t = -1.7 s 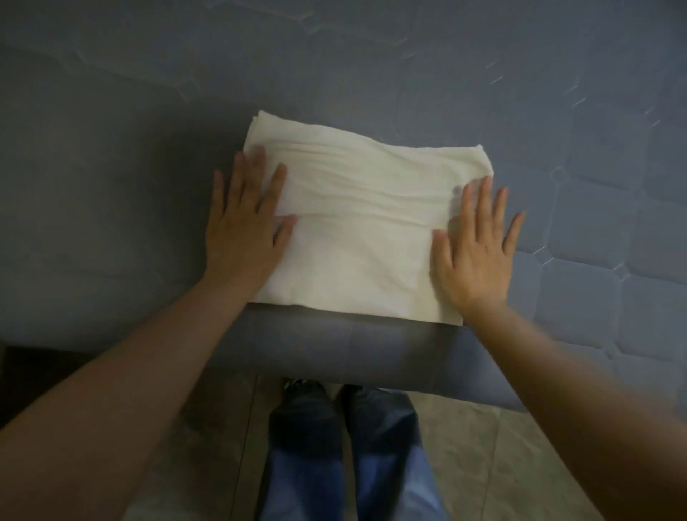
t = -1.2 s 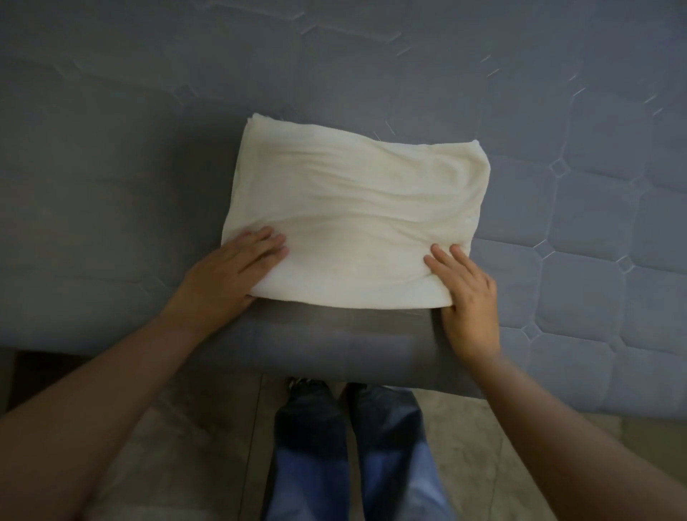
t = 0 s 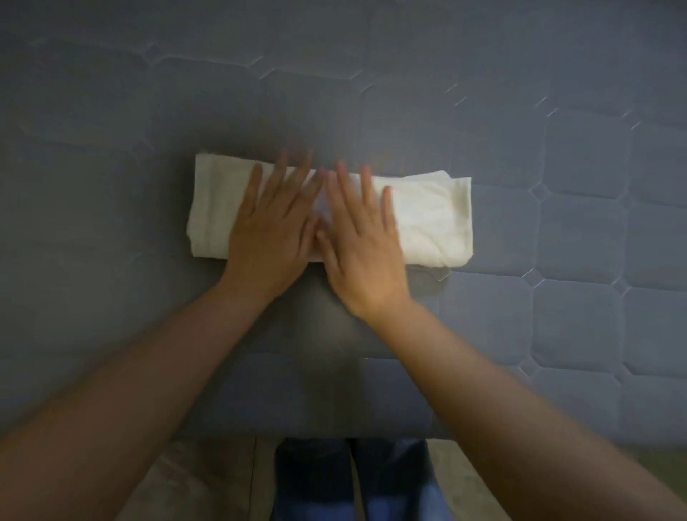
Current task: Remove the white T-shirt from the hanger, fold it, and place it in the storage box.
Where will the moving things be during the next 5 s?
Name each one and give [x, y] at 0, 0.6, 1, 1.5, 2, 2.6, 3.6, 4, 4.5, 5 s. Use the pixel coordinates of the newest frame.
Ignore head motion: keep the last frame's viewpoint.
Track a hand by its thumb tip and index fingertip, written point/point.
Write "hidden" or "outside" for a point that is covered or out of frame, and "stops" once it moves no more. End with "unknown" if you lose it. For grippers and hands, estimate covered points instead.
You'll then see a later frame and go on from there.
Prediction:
white T-shirt: [328, 215] [338, 218] [372, 171] hidden hidden hidden hidden hidden outside outside
left hand: [310, 213]/[312, 169] [252, 188]/[227, 213] [224, 132]/[217, 136] unknown
right hand: [329, 228]/[339, 179] [416, 220]/[441, 229] [498, 201]/[503, 194] unknown

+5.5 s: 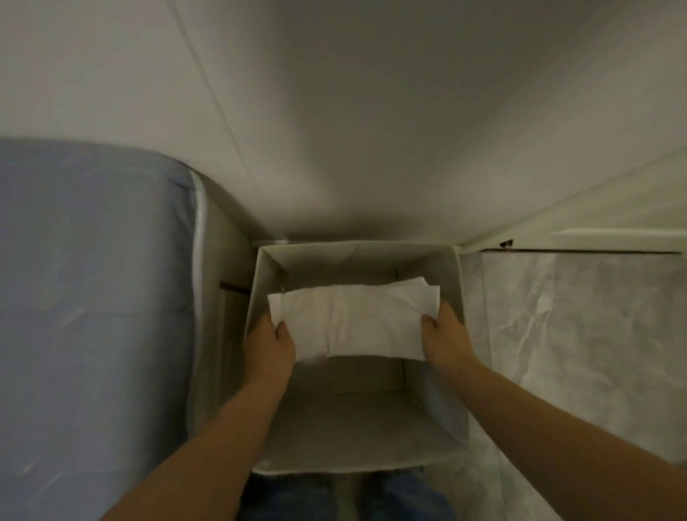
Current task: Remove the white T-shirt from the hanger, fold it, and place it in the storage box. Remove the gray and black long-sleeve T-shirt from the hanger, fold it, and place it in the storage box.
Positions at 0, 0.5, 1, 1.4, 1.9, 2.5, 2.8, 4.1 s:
white T-shirt: [355, 320] [344, 299] [338, 298] [354, 297] [354, 297] hidden hidden hidden
left hand: [282, 320]/[279, 310] [285, 298]/[271, 280] [307, 315]/[291, 289] [312, 329]/[311, 322] [475, 392]/[473, 377] unknown
right hand: [427, 311]/[429, 305] [399, 290]/[411, 272] [373, 314]/[390, 287] [371, 344]/[379, 302] [594, 503]/[576, 354] unknown

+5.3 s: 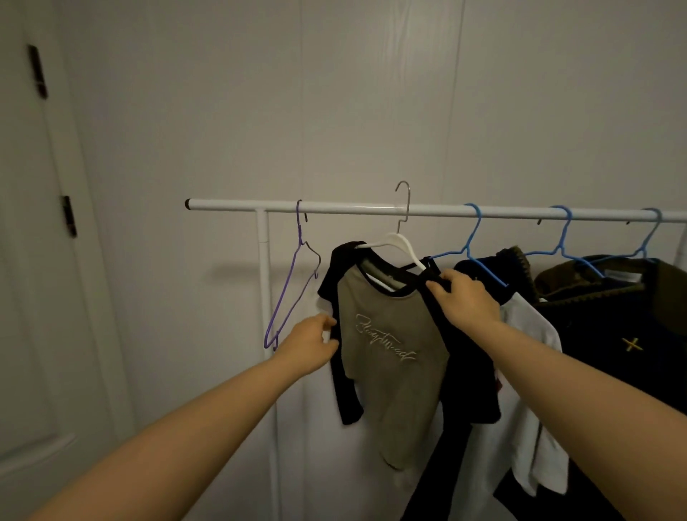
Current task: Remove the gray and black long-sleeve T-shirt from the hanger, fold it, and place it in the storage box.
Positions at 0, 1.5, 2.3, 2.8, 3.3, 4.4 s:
gray and black long-sleeve T-shirt: [391, 349] [378, 404] [345, 441] [322, 430] [318, 461] [310, 460]
white hanger with metal hook: [397, 242] [362, 255] [413, 276] [477, 259] [423, 240] [404, 280]
left hand: [336, 337]/[334, 316] [337, 277]/[323, 284] [350, 300]/[338, 304] [319, 298]/[318, 312] [338, 311]/[336, 330] [341, 308]/[335, 328]
right hand: [428, 278]/[435, 283] [510, 348]/[502, 357] [462, 299]/[477, 323] [523, 282]/[529, 307] [466, 269]/[455, 263] [365, 390]/[342, 366]

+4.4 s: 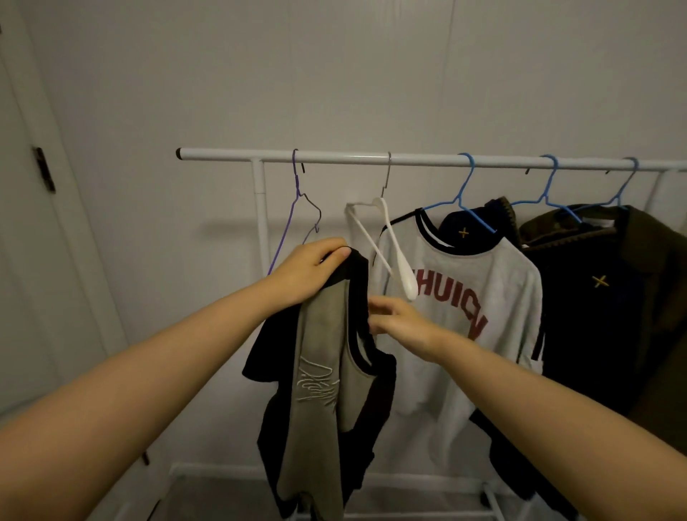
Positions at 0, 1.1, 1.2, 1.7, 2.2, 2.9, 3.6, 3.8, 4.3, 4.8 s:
gray and black long-sleeve T-shirt: [320, 385] outside outside hidden hidden hidden hidden hidden hidden hidden
left hand: [346, 250]/[341, 268] outside outside unknown
right hand: [367, 325]/[346, 306] outside unknown

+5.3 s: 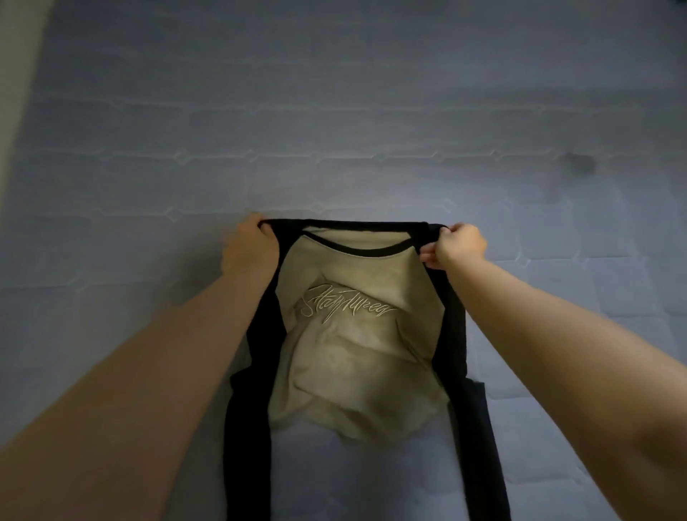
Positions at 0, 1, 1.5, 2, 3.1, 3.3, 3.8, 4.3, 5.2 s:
gray and black long-sleeve T-shirt: [354, 322] [353, 293] [351, 301] [353, 304] [322, 306] [319, 301] [273, 301] [309, 291] [348, 297]
left hand: [262, 221]/[270, 225] [305, 399]/[294, 384] [257, 360]/[256, 366] [271, 383]/[262, 389] [78, 358]/[80, 368] [118, 411]/[91, 405] [116, 374]/[107, 350] [191, 304]/[253, 292] [246, 279]/[259, 274]
right hand: [447, 229]/[439, 239] [395, 405]/[404, 418] [398, 408]/[402, 413] [450, 391]/[461, 399] [242, 257]/[226, 244] [224, 244]/[224, 234] [111, 308]/[151, 312] [229, 298]/[214, 317] [263, 236]/[262, 236]

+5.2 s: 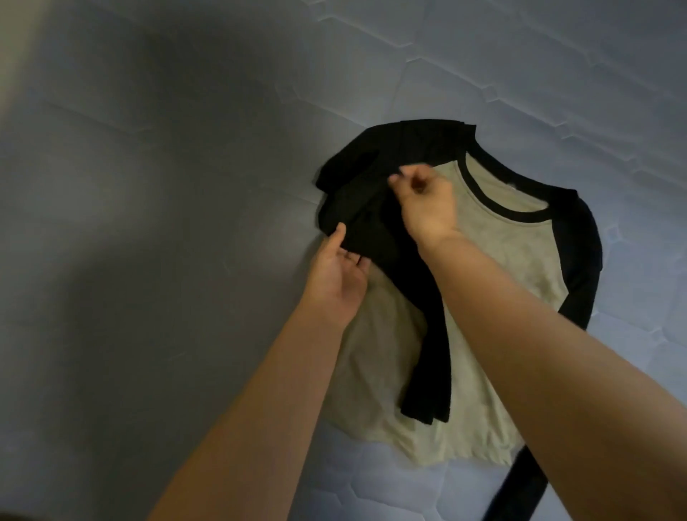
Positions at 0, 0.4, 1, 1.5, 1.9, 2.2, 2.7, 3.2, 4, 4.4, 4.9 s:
left hand: [352, 226]/[362, 223] [352, 215]/[360, 221] [394, 281]/[386, 273] [399, 308]/[389, 290] [391, 301]/[384, 278] [387, 245]/[374, 249] [357, 205]/[383, 210] [367, 222]/[375, 220] [375, 212]/[378, 206] [363, 201]/[377, 197] [380, 242]/[352, 223]
right hand: [392, 178]/[389, 177] [427, 312]/[435, 304] [462, 316]/[450, 327] [453, 340]/[453, 342] [481, 401]/[470, 382] [487, 363]/[488, 349] [341, 147]/[378, 152] [415, 185]/[438, 138] [384, 185]/[348, 140] [413, 190]/[401, 191] [405, 259]/[422, 222]

